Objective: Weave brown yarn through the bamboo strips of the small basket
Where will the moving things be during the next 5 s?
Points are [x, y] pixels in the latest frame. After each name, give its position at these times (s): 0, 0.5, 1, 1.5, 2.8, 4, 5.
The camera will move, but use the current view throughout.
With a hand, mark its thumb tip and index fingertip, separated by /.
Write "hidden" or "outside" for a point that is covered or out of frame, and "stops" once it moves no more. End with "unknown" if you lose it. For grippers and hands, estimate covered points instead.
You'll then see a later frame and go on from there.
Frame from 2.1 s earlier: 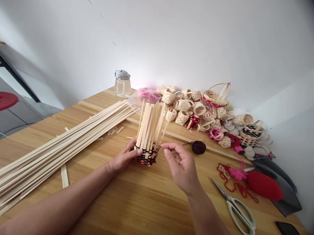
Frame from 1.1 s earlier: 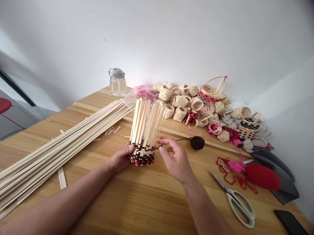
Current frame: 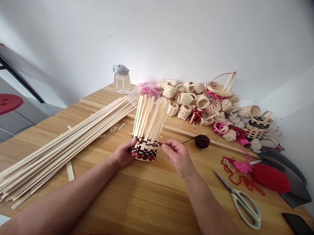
small bamboo basket with upright strips: [148, 133] [149, 134] [157, 133] [158, 129] [157, 133] [160, 141] [157, 138]
brown yarn strand: [162, 144] [162, 146] [165, 146] [163, 145] [174, 139] [166, 148] [169, 146]
left hand: [137, 138]/[149, 142] [140, 141]/[151, 139] [136, 134]/[147, 133] [148, 145]/[148, 132] [145, 140]/[147, 134] [152, 156]/[154, 139] [150, 150]/[151, 134]
right hand: [162, 145]/[160, 147] [161, 148]/[159, 147] [161, 146]/[162, 145] [159, 145]/[161, 146] [181, 139]/[180, 142] [168, 146]/[167, 148] [175, 147]/[173, 145]

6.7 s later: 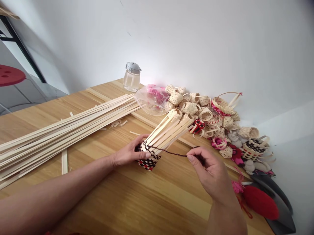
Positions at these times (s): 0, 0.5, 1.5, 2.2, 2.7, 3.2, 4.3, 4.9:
small bamboo basket with upright strips: [158, 142] [158, 143] [157, 142] [163, 150] [159, 149] [156, 149] [156, 156] [155, 158]
brown yarn strand: [180, 155] [177, 156] [179, 154] [170, 163] [167, 161] [184, 162] [203, 151] [205, 150]
left hand: [151, 155]/[153, 137] [149, 152]/[153, 138] [152, 155]/[154, 138] [152, 153]/[158, 142] [154, 160]/[158, 143] [152, 154]/[153, 139] [153, 160]/[154, 142] [151, 161]/[154, 144]
right hand: [189, 154]/[188, 157] [186, 155]/[185, 158] [187, 154]/[186, 158] [177, 156]/[176, 160] [174, 157]/[172, 162] [197, 162]/[195, 166] [212, 151]/[212, 149] [215, 151]/[214, 149]

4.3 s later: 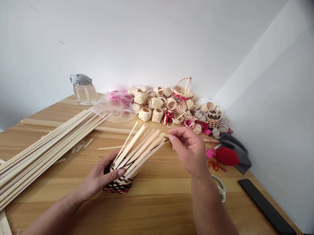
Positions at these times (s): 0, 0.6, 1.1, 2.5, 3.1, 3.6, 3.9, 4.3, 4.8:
small bamboo basket with upright strips: [130, 162] [130, 164] [130, 163] [123, 149] [130, 154] [123, 144] [128, 177] outside outside
brown yarn strand: [164, 139] [165, 138] [165, 145] [144, 177] [138, 168] [140, 161] [148, 205] [174, 230] [174, 230]
left hand: [124, 168]/[125, 149] [124, 170]/[126, 151] [124, 169]/[126, 152] [115, 154]/[121, 145] [124, 167]/[124, 147] [110, 162]/[113, 140] [109, 211]/[114, 165] outside/[104, 234] outside
right hand: [170, 137]/[168, 135] [170, 135]/[169, 134] [171, 139]/[168, 137] [158, 181]/[150, 192] [142, 169]/[135, 174] [145, 165]/[143, 164] [146, 198]/[140, 176] outside unknown

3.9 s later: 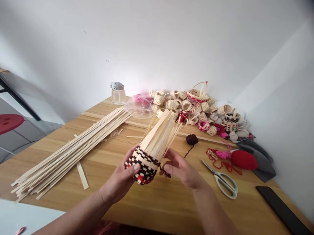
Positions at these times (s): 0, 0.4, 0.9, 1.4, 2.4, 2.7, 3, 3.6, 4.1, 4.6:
small bamboo basket with upright strips: [151, 151] [148, 204] outside [133, 224] [136, 227] [132, 225] [130, 223] [128, 222] [132, 224] [133, 223]
brown yarn strand: [164, 172] [182, 189] [182, 189] [182, 208] [161, 226] [158, 222] [154, 225] [148, 212] [151, 221] [137, 226]
left hand: [141, 164]/[141, 144] [129, 213]/[137, 180] [128, 224]/[125, 220] outside/[121, 234] outside/[131, 229] outside/[132, 227] outside/[126, 228] [131, 232]/[135, 212] [135, 231]/[135, 216] [135, 230]/[137, 206]
right hand: [163, 166]/[159, 154] [152, 221]/[149, 199] outside outside [168, 228]/outside [163, 222]/[169, 233] [158, 228]/[160, 234] [153, 211]/[155, 217] [155, 223]/[154, 223] [140, 225]/[137, 229]

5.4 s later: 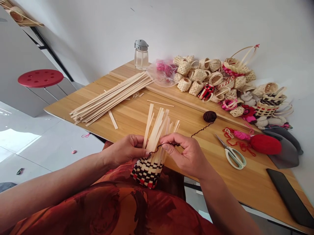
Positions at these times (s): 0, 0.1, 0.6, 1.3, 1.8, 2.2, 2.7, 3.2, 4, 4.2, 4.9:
brown yarn strand: [161, 145] [162, 142] [172, 126] [182, 134] [175, 167] [173, 169] [175, 171] [172, 163] [171, 162] [168, 152] [172, 141]
left hand: [155, 155]/[155, 151] [156, 155]/[155, 152] [158, 160]/[152, 158] [156, 155]/[150, 155] [156, 153]/[149, 153] [155, 154]/[149, 153] [154, 157]/[150, 155] [154, 160]/[150, 160] [157, 162]/[152, 158] [159, 163]/[158, 160] [160, 163]/[156, 166]
right hand: [164, 145]/[161, 147] [166, 142]/[164, 144] [180, 110]/[182, 115] [195, 122]/[194, 128] [186, 148]/[188, 157] [174, 163]/[178, 169] [177, 155]/[181, 161] [181, 148]/[184, 154] [178, 148]/[179, 154] [173, 140]/[175, 145] [180, 124]/[180, 128]

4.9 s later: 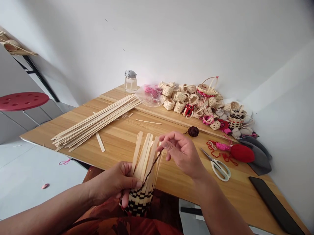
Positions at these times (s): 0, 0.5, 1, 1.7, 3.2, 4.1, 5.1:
small bamboo basket with upright strips: [142, 180] [144, 179] [143, 176] [142, 175] [140, 175] [140, 173] [138, 175]
brown yarn strand: [156, 161] [159, 139] [164, 190] [168, 164] [164, 160] stops
left hand: [147, 185]/[144, 189] [147, 184]/[144, 191] [143, 184]/[138, 188] [146, 180]/[136, 188] [146, 174]/[135, 182] [144, 179]/[132, 182] [135, 182]/[125, 186]
right hand: [161, 144]/[163, 147] [155, 130]/[160, 136] [177, 169]/[179, 177] [142, 196]/[144, 189] unknown

